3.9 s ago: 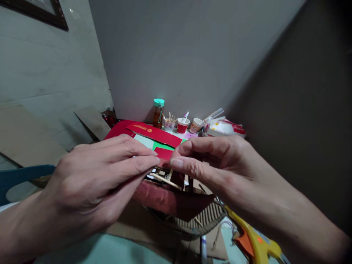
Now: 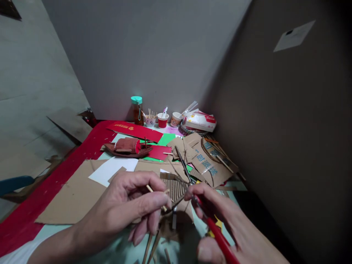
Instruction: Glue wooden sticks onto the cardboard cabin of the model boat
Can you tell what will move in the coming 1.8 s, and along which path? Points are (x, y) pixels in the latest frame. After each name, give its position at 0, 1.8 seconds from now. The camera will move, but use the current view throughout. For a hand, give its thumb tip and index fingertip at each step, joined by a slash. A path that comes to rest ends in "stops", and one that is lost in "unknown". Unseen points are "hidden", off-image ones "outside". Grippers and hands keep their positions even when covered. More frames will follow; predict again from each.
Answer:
red-handled scissors: (202, 216) (218, 181)
right hand: (184, 240)/(190, 212) (219, 180)/(214, 169)

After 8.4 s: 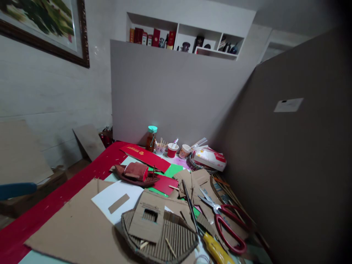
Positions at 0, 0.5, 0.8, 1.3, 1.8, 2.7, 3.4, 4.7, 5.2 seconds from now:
short wooden stick: hidden hidden hidden outside outside hidden hidden (137, 219) (139, 228)
short wooden stick: (171, 248) (171, 248) (171, 248) (171, 248) (171, 248) (171, 248) (171, 248) hidden (172, 219)

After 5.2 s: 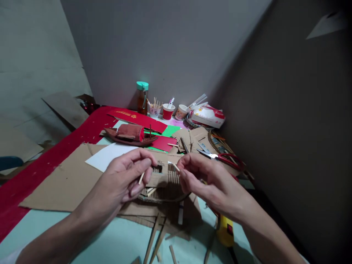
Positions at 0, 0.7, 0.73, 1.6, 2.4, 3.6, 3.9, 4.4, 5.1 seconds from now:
short wooden stick: (141, 177) (162, 179) (162, 179) hidden hidden hidden (164, 193) (162, 190) (158, 186)
short wooden stick: (175, 167) (166, 178) (166, 178) hidden hidden hidden (172, 195) hidden hidden
left hand: (156, 157)/(154, 166) (160, 176)/(162, 192) (160, 177)/(161, 193) (156, 185)/(161, 199) (160, 178)/(162, 197) (164, 186)/(158, 206) (168, 184)/(156, 214) (169, 184)/(158, 204) (159, 178)/(159, 201)
right hand: (179, 171)/(179, 178) (169, 181)/(168, 188) (169, 181)/(168, 189) (180, 193)/(168, 194) (172, 192)/(164, 198) (174, 197)/(176, 208) (166, 195)/(166, 217) (171, 189)/(175, 210) (179, 176)/(169, 179)

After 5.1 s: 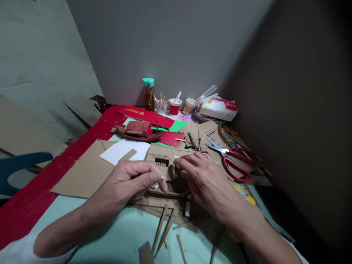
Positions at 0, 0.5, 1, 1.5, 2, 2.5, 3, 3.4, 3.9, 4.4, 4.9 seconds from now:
short wooden stick: (163, 178) (157, 178) (151, 178) (165, 183) (170, 185) (172, 190) (170, 189) (167, 180) (173, 172) (171, 173) (169, 174)
short wooden stick: hidden (169, 182) (181, 170) (187, 166) (176, 174) (170, 183) hidden hidden hidden hidden hidden
left hand: (164, 171)/(164, 193) (170, 172)/(166, 199) (159, 162)/(171, 164) (171, 174)/(172, 170) (171, 173)/(166, 173) (168, 181)/(165, 182) (170, 179)/(166, 172) (168, 171)/(166, 169) (155, 164)/(149, 179) (157, 170)/(160, 189) (162, 175)/(166, 181)
right hand: (185, 170)/(176, 173) (168, 179)/(169, 186) (182, 167)/(184, 169) (190, 163)/(190, 167) (177, 171)/(177, 175) (170, 178)/(172, 185) (170, 177)/(173, 185) (169, 175)/(174, 178) (175, 167)/(182, 170) (172, 170)/(179, 172) (173, 170)/(177, 173)

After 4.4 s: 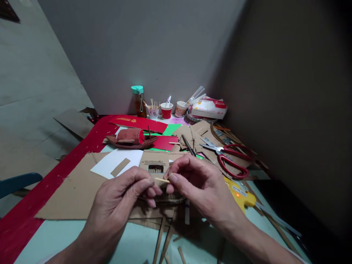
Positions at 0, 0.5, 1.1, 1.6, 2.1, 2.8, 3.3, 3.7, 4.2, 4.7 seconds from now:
short wooden stick: (162, 180) (162, 182) (161, 185) (160, 185) (165, 196) (156, 187) (156, 181) (157, 183) (152, 171) (158, 170)
yellow hot glue gun: (240, 197) (240, 197) (240, 197) (240, 197) (240, 197) (240, 197) (240, 197) (240, 197) (240, 197) (230, 194)
left hand: (149, 179)/(153, 199) (155, 183)/(159, 190) (148, 179)/(139, 209) (164, 184)/(161, 187) (165, 191)/(163, 187) (156, 188)/(155, 184) (145, 169)/(138, 181) (153, 173)/(147, 189) (150, 169)/(142, 187) (157, 163)/(143, 182)
right hand: (164, 177)/(171, 178) (165, 176)/(169, 179) (164, 178)/(172, 178) (166, 179)/(169, 184) (166, 179)/(165, 185) (164, 189)/(158, 183) (166, 181)/(165, 189) (166, 185)/(163, 191) (233, 178)/(228, 183) (242, 213)/(242, 202)

